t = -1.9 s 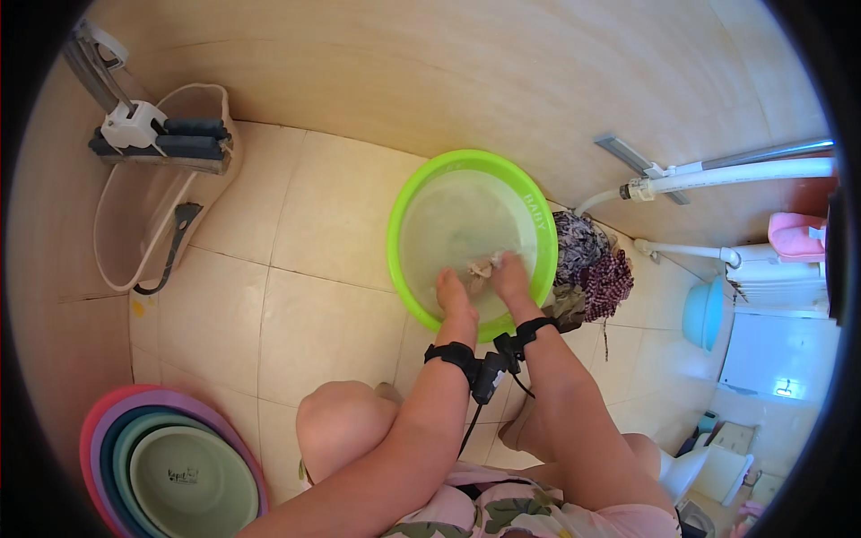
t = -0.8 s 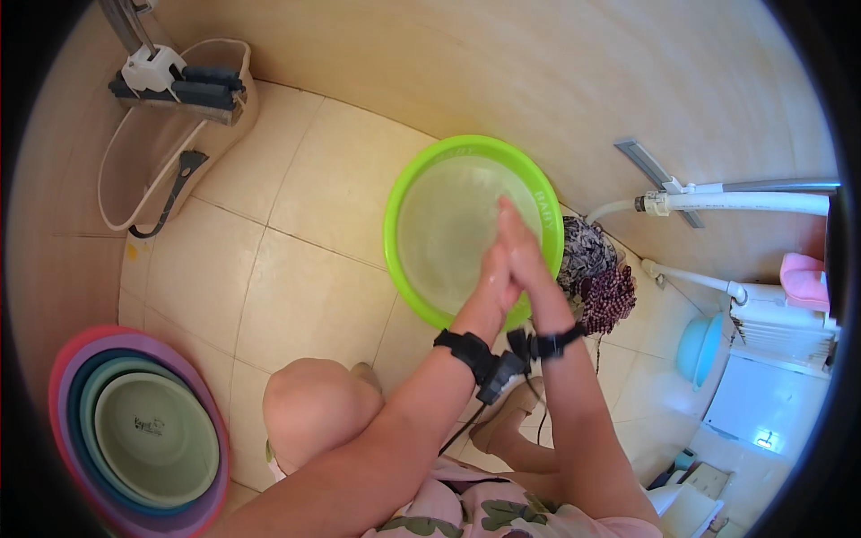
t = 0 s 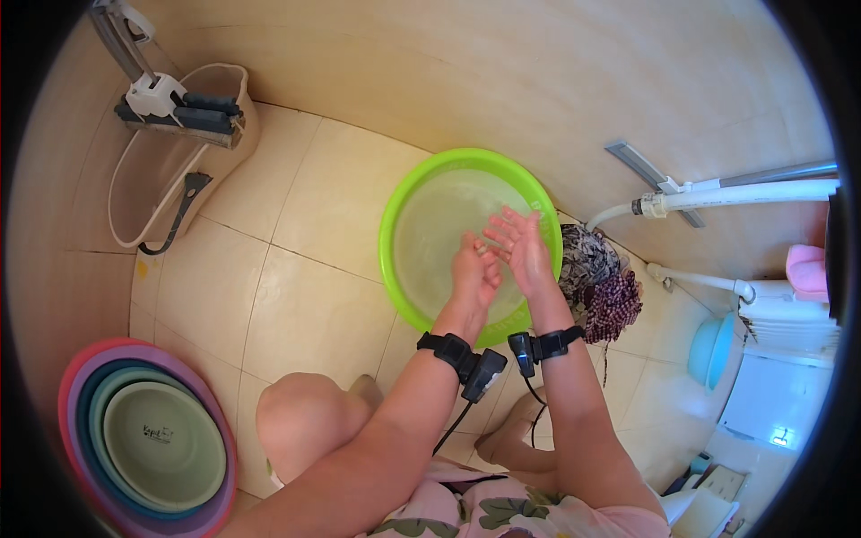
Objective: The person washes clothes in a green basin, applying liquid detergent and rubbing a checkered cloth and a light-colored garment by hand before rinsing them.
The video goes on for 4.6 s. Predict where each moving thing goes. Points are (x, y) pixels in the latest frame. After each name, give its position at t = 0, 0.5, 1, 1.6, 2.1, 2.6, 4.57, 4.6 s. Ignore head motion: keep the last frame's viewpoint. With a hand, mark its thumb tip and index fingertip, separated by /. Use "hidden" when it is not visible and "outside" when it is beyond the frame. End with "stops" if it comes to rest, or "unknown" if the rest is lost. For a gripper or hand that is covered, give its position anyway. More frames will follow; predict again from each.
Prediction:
small beige garment: hidden (456, 271) (484, 269) (526, 267) hidden hidden (468, 272) (463, 275)
left hand: (468, 232)/(480, 242) (431, 245)/(440, 247) (466, 239)/(483, 231) (507, 238)/(525, 235) (489, 231)/(509, 221) (494, 213)/(503, 227) (443, 246)/(453, 250) (446, 248)/(460, 252)
right hand: (543, 209)/(506, 204) (485, 260)/(490, 245) (479, 256)/(480, 240) (506, 240)/(508, 217) (484, 245)/(492, 227) (546, 197)/(520, 198) (471, 270)/(473, 254) (470, 274)/(471, 259)

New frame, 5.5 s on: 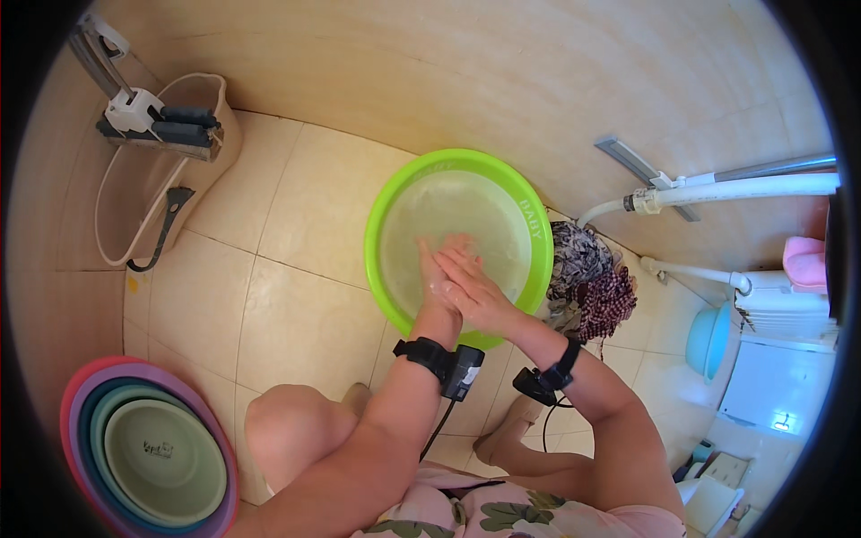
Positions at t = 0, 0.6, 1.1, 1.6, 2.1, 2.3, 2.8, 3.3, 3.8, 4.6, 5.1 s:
small beige garment: (466, 255) (470, 241) (435, 226) (389, 207) (526, 229) (507, 251) (396, 279) (515, 281) (500, 270) (477, 285) (529, 245)
left hand: (425, 235)/(455, 228) (390, 206)/(379, 192) (382, 166)/(375, 166) (367, 197)/(391, 208) (392, 225)/(384, 227) (396, 227)/(393, 223) (395, 207)/(383, 226) (392, 221)/(380, 222) (401, 222)/(392, 219) (397, 226)/(386, 223) (395, 226)/(386, 224)
right hand: (457, 270)/(453, 245) (466, 256)/(466, 233) (482, 273)/(479, 257) (388, 219)/(382, 207) (525, 248)/(520, 233) (497, 270)/(497, 255) (394, 293)/(399, 288) (517, 305)/(511, 293) (500, 283)/(504, 274) (475, 281)/(485, 293) (519, 204)/(521, 233)

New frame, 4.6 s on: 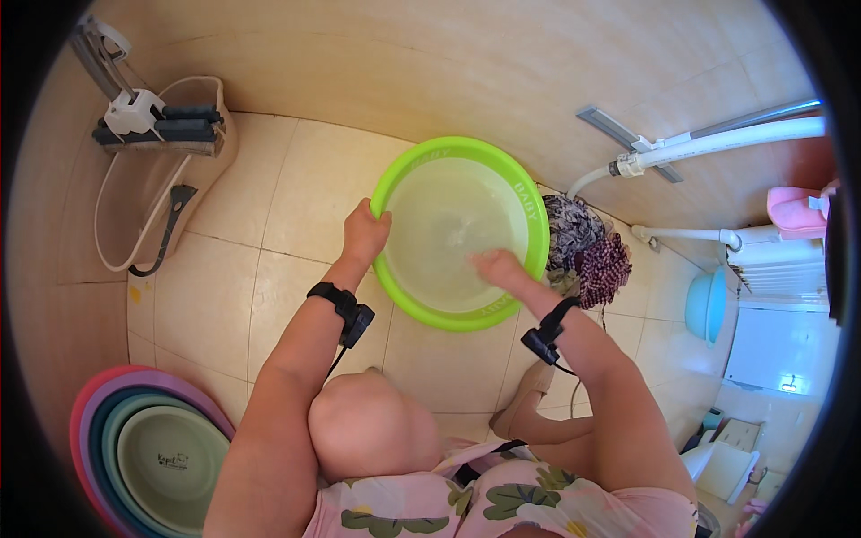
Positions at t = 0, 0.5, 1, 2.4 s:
green plastic basin: (459, 233) (459, 231) (457, 230) (498, 226)
small beige garment: (471, 261) (518, 212) hidden hidden
left hand: (389, 210)/(378, 210) (387, 211)/(378, 210) (382, 209)/(371, 210) (360, 226)/(363, 240)
right hand: (469, 257)/(480, 269) (505, 175)/(509, 201) (484, 171)/(494, 202) (595, 229)/(597, 240)

